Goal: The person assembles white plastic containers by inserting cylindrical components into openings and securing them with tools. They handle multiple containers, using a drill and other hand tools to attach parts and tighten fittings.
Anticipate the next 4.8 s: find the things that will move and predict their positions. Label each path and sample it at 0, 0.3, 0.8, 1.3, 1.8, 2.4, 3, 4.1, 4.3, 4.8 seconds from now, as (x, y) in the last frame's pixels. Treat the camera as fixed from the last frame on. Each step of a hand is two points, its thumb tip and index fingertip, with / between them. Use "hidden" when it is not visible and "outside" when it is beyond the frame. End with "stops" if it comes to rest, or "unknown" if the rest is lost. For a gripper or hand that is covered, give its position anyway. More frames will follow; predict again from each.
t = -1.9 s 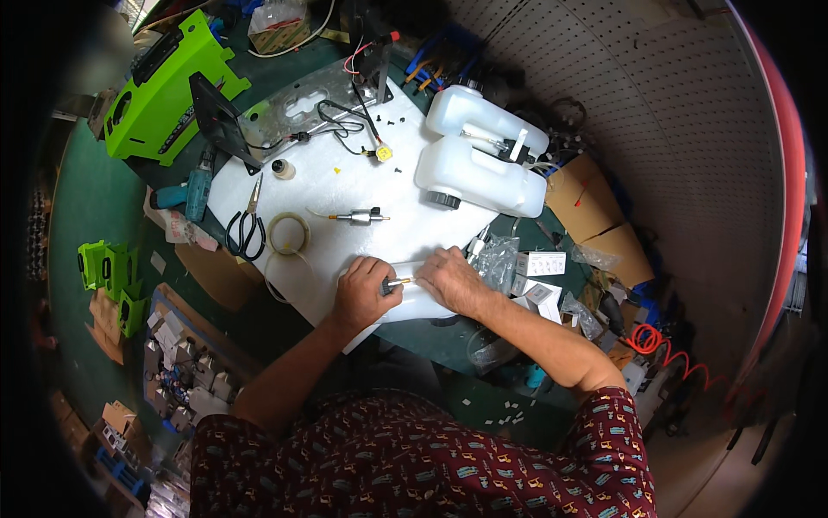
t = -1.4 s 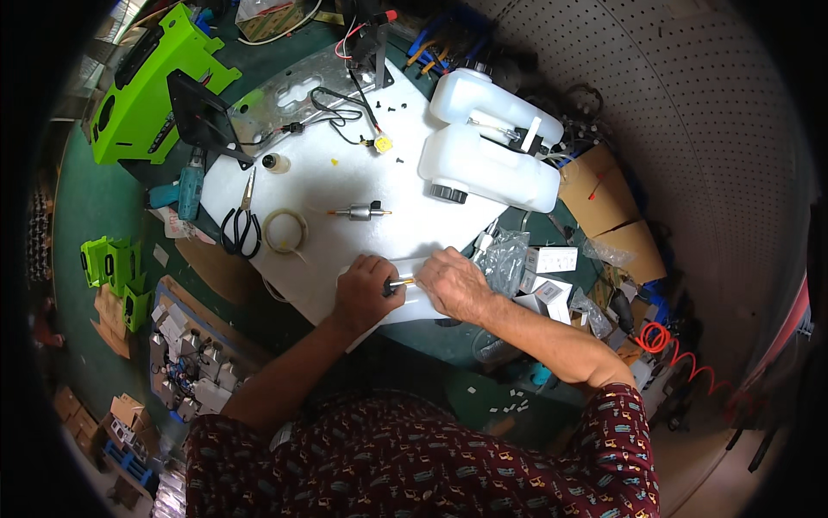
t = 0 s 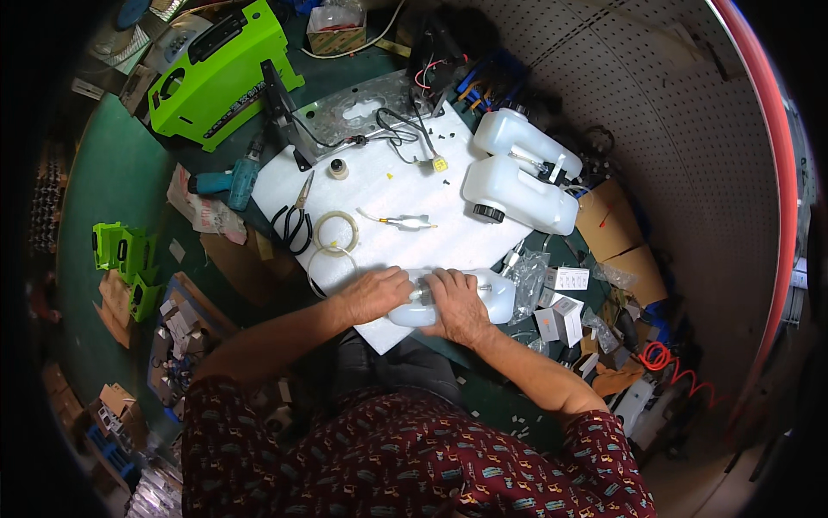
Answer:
white plastic tank with black cap: (450, 298) (452, 295) (439, 284) (448, 295) (444, 297) (444, 298) (469, 307) stops
small bottle with black cap: (338, 168) (338, 168) (338, 168) (338, 168) (338, 168) (338, 168) (338, 168) (340, 173) (357, 225) (347, 271)
clear plastic tube: (323, 269) (323, 269) (323, 269) (323, 269) (336, 274) (334, 269) (353, 347) (380, 327) (371, 327) (359, 345)
metal cylindrical pump: (419, 293) (429, 283) (445, 266) (421, 282) (417, 291) (417, 290) (430, 294) stops
left hand: (403, 301)/(405, 291) (412, 288)/(415, 280) (369, 295)/(370, 288) (403, 287)/(406, 269) (347, 289)/(342, 283) (348, 292)/(359, 287) (353, 276)/(351, 271) (353, 182)/(344, 164) (358, 236)/(362, 205) (332, 273)/(349, 239)
right hand: (428, 325)/(431, 275) (428, 318)/(438, 270) (438, 313)/(459, 255) (431, 320)/(434, 267) (420, 319)/(421, 276) (420, 325)/(422, 269) (406, 305)/(409, 287) (406, 277)/(399, 265) (399, 273)/(395, 266) (385, 273)/(377, 263)

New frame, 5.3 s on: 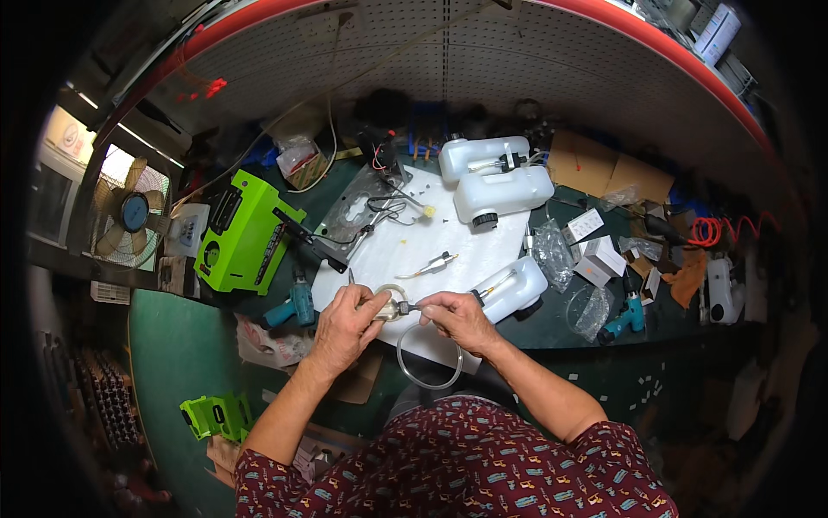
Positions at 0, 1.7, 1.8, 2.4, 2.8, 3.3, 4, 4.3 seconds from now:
clear plastic tube: (430, 356) (412, 321) (413, 321) (410, 324) (394, 343) (392, 343) (404, 325) (396, 321)
left hand: (377, 323)/(387, 294) (419, 316)/(408, 303) (423, 317)/(412, 305) (444, 318)/(448, 313) (437, 324)/(433, 320) (441, 324)/(439, 324) stops
right hand: (426, 309)/(416, 307) (422, 300)/(418, 301) (421, 301)/(417, 302) (452, 307)/(448, 302) (459, 308)/(461, 293) (459, 305)/(465, 298) stops

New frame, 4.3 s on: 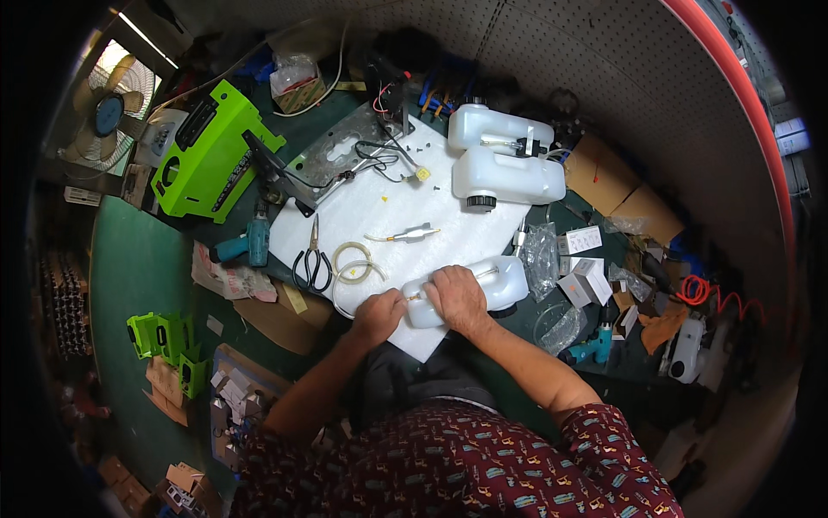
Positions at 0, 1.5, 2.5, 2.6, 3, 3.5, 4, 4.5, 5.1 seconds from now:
white plastic tank with black cap: (466, 290) (466, 285) (515, 324) (556, 333) (720, 365) (719, 350) (718, 337) (712, 343) (712, 343)
left hand: (404, 303)/(399, 305) (406, 310)/(402, 318) (415, 290)/(412, 275) (467, 292)/(467, 273) (569, 347)/(564, 341) (575, 369)/(565, 369) (559, 369)/(549, 367) (537, 376)/(527, 369) (464, 232)/(439, 226)
right hand: (427, 288)/(436, 282) (424, 295)/(432, 287) (471, 324)/(486, 279) (508, 332)/(539, 284) (686, 358)/(707, 361) (704, 341)/(717, 346) (697, 333)/(710, 329) (676, 357)/(679, 349) (578, 380)/(574, 376)

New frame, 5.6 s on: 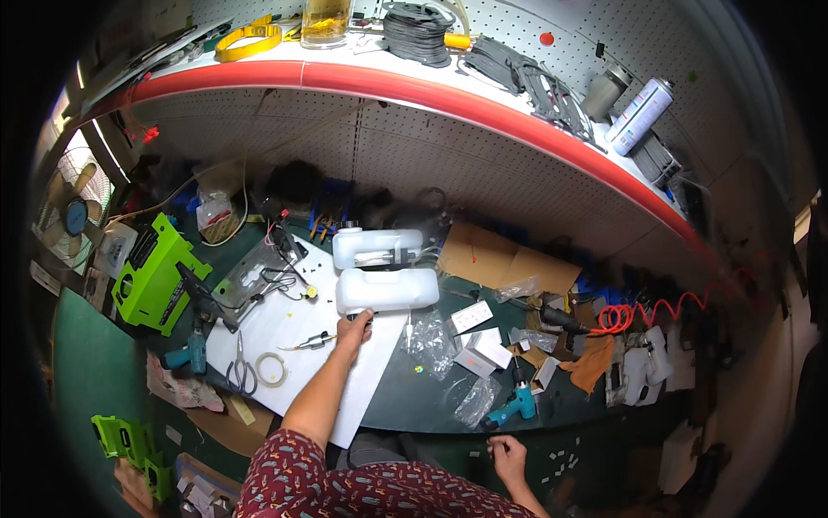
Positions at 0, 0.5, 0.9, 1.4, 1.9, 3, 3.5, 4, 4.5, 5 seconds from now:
white plastic tank with black cap: (387, 291) (387, 392) (388, 401) (370, 381) (353, 395) (360, 382) (362, 385) stops
black-handled scissors: (241, 369) (241, 369) (241, 369) (241, 369) (241, 369) (246, 367) (378, 415) (399, 409) (402, 408) (392, 408)
left hand: (373, 312)/(369, 317) (367, 415)/(350, 383) (385, 450)/(373, 420) (364, 404)/(332, 367) (348, 405)/(334, 390) (247, 382)/(233, 357) (377, 432)/(365, 396) (397, 414)/(391, 402) (402, 415)/(379, 391) (395, 407)/(377, 387)
right hand: (496, 441)/(490, 442) (427, 360)/(395, 366) (391, 368)/(370, 379) (382, 369)/(367, 352) (370, 388)/(340, 360) (391, 409)/(400, 363) (385, 409)/(389, 366) (382, 404)/(388, 367) stops

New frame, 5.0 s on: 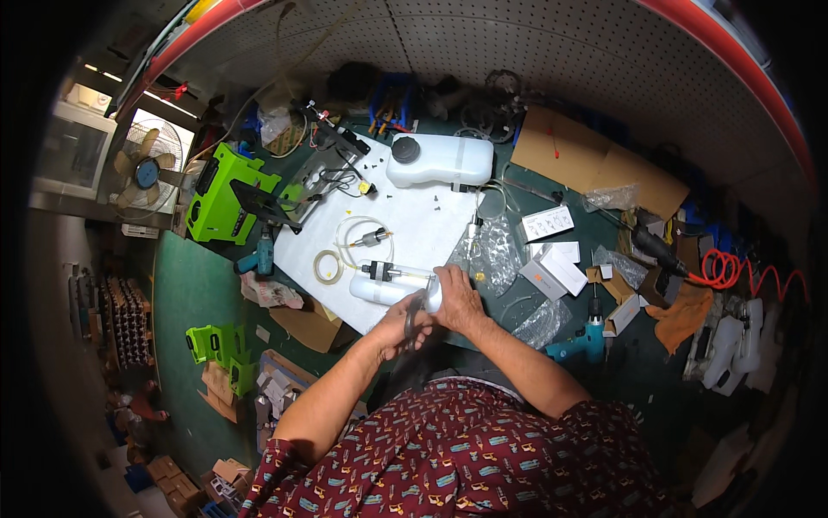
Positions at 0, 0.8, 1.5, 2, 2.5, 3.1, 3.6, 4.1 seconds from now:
black-handled scissors: (414, 319) (423, 315) (424, 321) (412, 320) (408, 316) (387, 284) (408, 335) (343, 303)
left hand: (431, 317)/(425, 292) (424, 328)/(417, 289) (437, 325)/(426, 295) (425, 326)/(419, 294) (421, 323)/(419, 292) (392, 302)/(413, 276) (419, 343)/(417, 309) (349, 319)/(351, 280)

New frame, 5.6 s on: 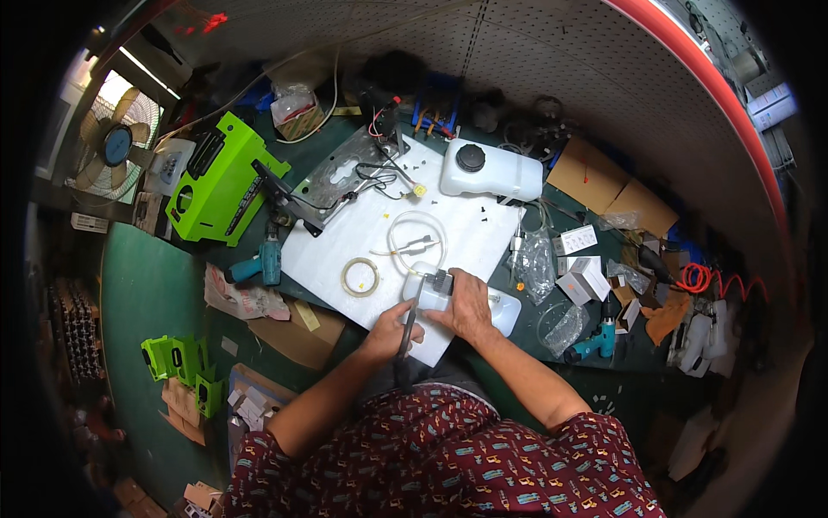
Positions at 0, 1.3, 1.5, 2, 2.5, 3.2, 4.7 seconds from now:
white plastic tank with black cap: (462, 299) (453, 320) (453, 319) (453, 321) (454, 322) (452, 321) (455, 301)
black-handled scissors: (410, 321) (416, 341) (397, 348) (416, 335) (400, 350) (414, 328) (394, 323)
left hand: (418, 331)/(418, 302) (427, 349)/(413, 320) (412, 352)/(404, 324) (427, 334)/(405, 317) (415, 356)/(400, 325) (419, 338)/(404, 307) (407, 337)/(399, 301)
right hand: (431, 311)/(450, 273) (422, 327)/(420, 277) (420, 327)/(419, 278) (421, 326)/(420, 277) (420, 329)/(420, 279) (421, 323)/(421, 275) (434, 287)/(438, 255)

